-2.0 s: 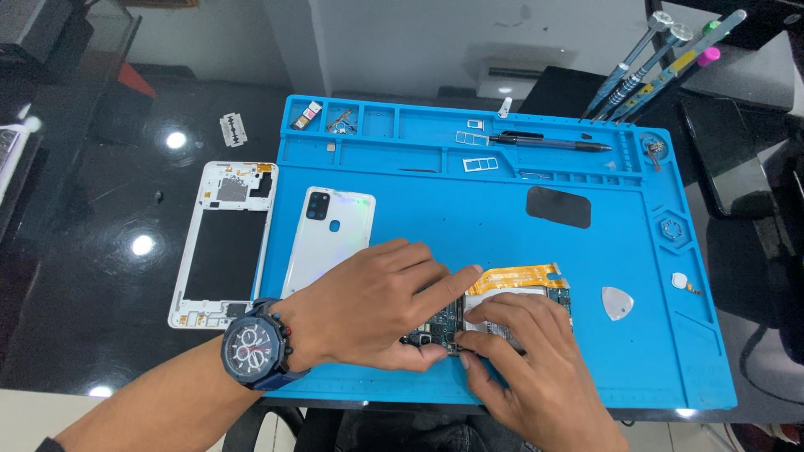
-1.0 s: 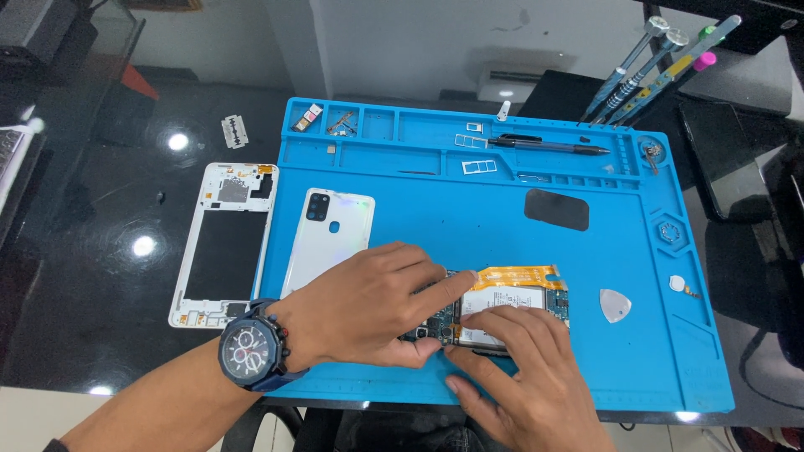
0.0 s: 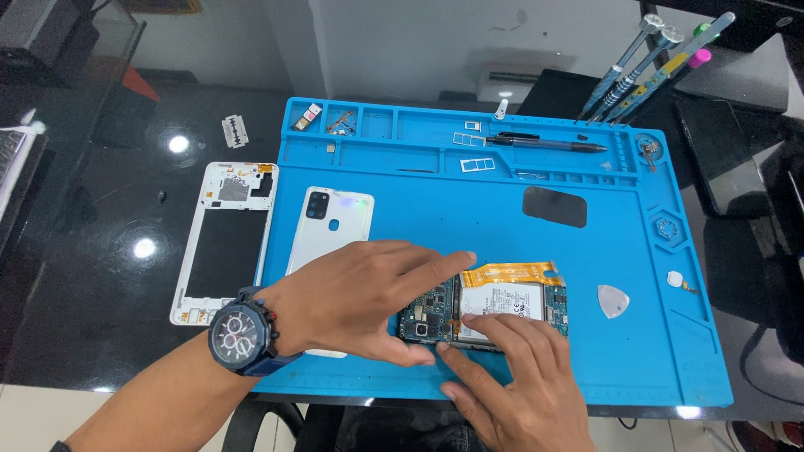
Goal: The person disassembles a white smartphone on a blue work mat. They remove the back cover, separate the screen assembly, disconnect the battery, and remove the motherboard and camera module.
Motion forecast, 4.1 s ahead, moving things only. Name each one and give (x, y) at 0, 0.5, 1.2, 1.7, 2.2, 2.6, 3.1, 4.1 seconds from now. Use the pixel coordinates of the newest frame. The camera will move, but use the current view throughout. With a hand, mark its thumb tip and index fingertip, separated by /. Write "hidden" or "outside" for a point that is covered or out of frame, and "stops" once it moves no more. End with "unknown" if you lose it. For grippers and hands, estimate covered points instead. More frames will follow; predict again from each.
dark blue-green phone motherboard: (431, 310) (429, 305) (423, 264) (434, 271) (436, 273) (436, 266) (440, 266) (444, 274)
left hand: (428, 365)/(469, 259) (431, 345)/(463, 260) (430, 281)/(451, 236) (404, 270)/(449, 272) (413, 293)/(442, 282) (399, 272)/(431, 284) (409, 278)/(436, 283) (438, 335)/(468, 223)
right hand: (444, 387)/(442, 347) (446, 385)/(446, 332) (450, 388)/(460, 330) (457, 395)/(465, 336) (497, 319)/(511, 310) (468, 266)/(473, 264) (465, 264)/(469, 260) (472, 265)/(473, 266)

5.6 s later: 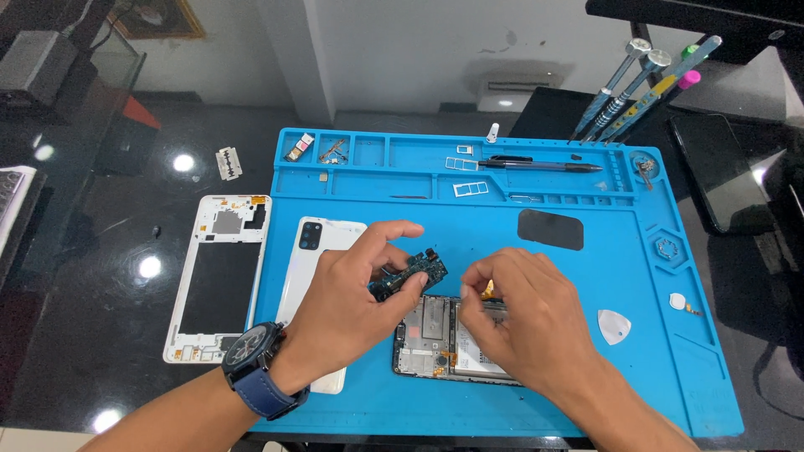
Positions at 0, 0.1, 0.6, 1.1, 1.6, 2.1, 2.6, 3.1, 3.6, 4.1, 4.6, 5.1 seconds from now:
dark blue-green phone motherboard: (408, 275) (409, 275) (434, 292) (434, 291) (426, 293) (397, 257) (360, 227) (375, 237) (382, 241) stops
tiny black camera module: (430, 254) (434, 256) (451, 273) (446, 274) (442, 272) (467, 252) (501, 199) (621, 215) (626, 223) (627, 222) (626, 219) (626, 215)
left hand: (423, 279)/(420, 229) (424, 279)/(423, 230) (444, 304)/(446, 276) (441, 308)/(446, 277) (437, 298)/(444, 278) (401, 251)/(407, 230) (365, 217)/(374, 201) (382, 229)/(389, 214) (387, 234)/(392, 220) stops
right hand: (467, 288)/(473, 289) (473, 287)/(472, 280) (455, 284)/(465, 277) (448, 284)/(459, 278) (447, 284)/(455, 281) (481, 257)/(480, 265) (513, 207)/(511, 212) (634, 214)/(654, 247) (651, 221)/(652, 234) (635, 231)/(638, 221) (634, 228)/(641, 217) (635, 222)/(621, 215)

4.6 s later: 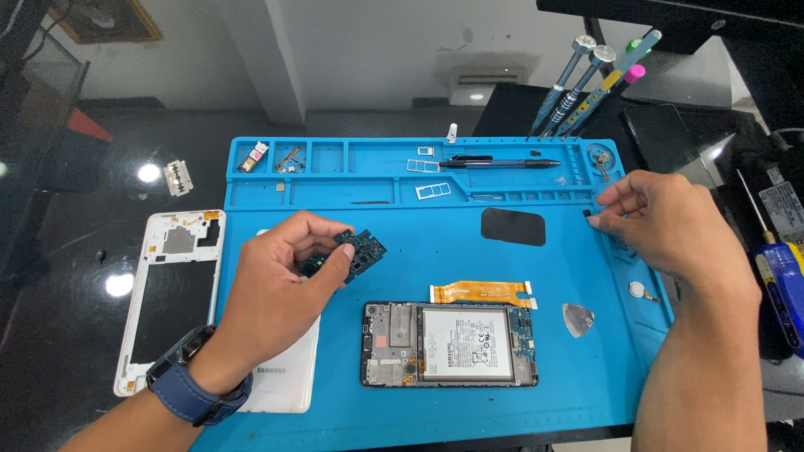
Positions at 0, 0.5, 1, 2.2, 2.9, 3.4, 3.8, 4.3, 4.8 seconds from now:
dark blue-green phone motherboard: (344, 255) (346, 255) (350, 258) (403, 260) (393, 261) (393, 251) (393, 261) stops
left hand: (350, 250)/(353, 234) (349, 250)/(354, 234) (352, 252)/(358, 236) (370, 297)/(386, 232) (356, 266)/(382, 251) (373, 298)/(385, 255) (389, 314)/(390, 269) (390, 311)/(387, 278) (393, 315)/(384, 290)
right hand: (595, 222)/(601, 210) (595, 216)/(582, 209) (589, 218)/(603, 192) (411, 295)/(411, 247) (410, 285)/(417, 258) (407, 286)/(406, 243) (405, 288)/(404, 250) (408, 287)/(409, 254) (408, 282)/(405, 258)

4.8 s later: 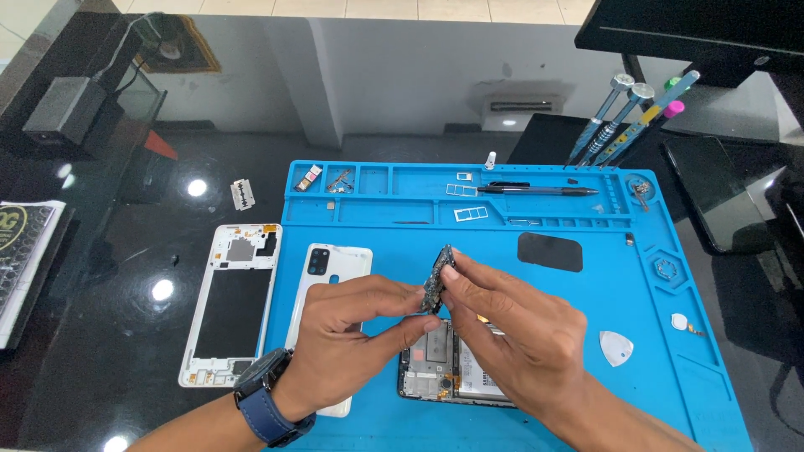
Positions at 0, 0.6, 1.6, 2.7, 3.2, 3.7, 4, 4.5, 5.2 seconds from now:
dark blue-green phone motherboard: (436, 280) (436, 280) (442, 291) (451, 295) (472, 269) (475, 253) (481, 240) (478, 282) (456, 285)
left hand: (434, 329)/(427, 304) (436, 326)/(427, 305) (429, 313)/(434, 293) (432, 317)/(437, 305) (434, 296)/(449, 290) (429, 295)/(453, 278) (422, 332)/(443, 286) (446, 322)/(448, 306) (437, 321)/(441, 314)
right hand: (449, 299)/(448, 276) (454, 291)/(445, 275) (452, 293)/(455, 263) (445, 295)/(449, 265) (512, 256)/(467, 246) (475, 258)/(468, 237) (480, 250)/(472, 246) (484, 305)/(481, 310) (457, 308)/(466, 289)

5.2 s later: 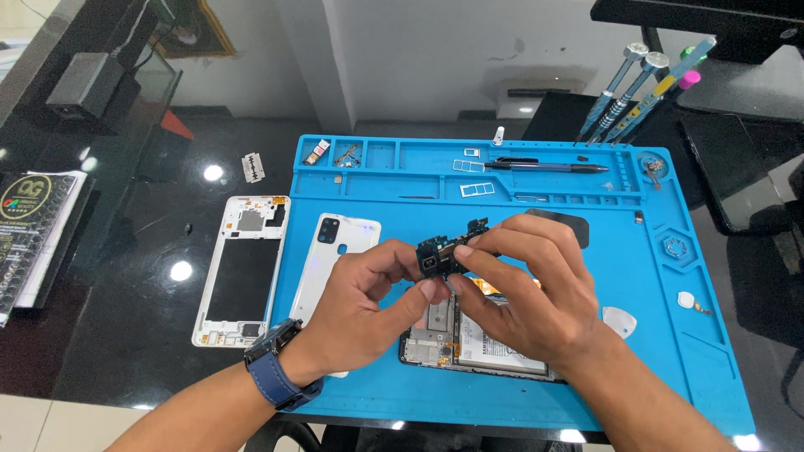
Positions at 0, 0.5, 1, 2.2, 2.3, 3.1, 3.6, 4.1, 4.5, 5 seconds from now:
dark blue-green phone motherboard: (452, 251) (459, 267) (469, 262) (437, 280) stops
left hand: (433, 285)/(438, 280) (419, 266)/(436, 252) (438, 297)/(434, 231) (433, 286)/(444, 257) (433, 283)/(447, 260) (431, 281)/(448, 268) (431, 281)/(451, 265) (425, 272)/(448, 253) (424, 269)/(447, 258) (425, 272)/(448, 261)
right hand: (453, 273)/(462, 254) (468, 267)/(467, 258) (471, 253)/(484, 261) (444, 276)/(480, 300) (442, 279)/(466, 289) (439, 280)/(453, 285) (440, 279)/(454, 287) (442, 283)/(474, 304) (445, 275)/(470, 288) (447, 283)/(472, 291)

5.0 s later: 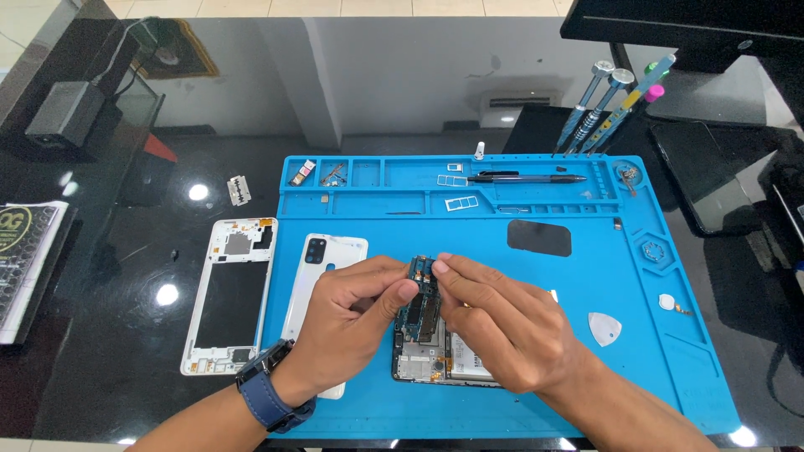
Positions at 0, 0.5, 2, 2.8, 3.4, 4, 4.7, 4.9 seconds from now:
dark blue-green phone motherboard: (421, 299) (426, 302) (421, 297) (418, 297) (404, 272) (402, 280) (404, 296) (407, 297)
left hand: (413, 289)/(435, 276) (420, 300)/(434, 273) (407, 288)/(424, 255) (422, 315)/(430, 275) (410, 291)/(403, 239) (422, 294)/(390, 269) (421, 300)/(422, 275) (422, 299)/(417, 278)
right hand: (435, 299)/(459, 306) (427, 303)/(469, 318) (437, 289)/(446, 269) (452, 295)/(458, 297) (449, 280)/(451, 240) (441, 289)/(436, 274) (433, 293)/(425, 281) (431, 293)/(423, 281)

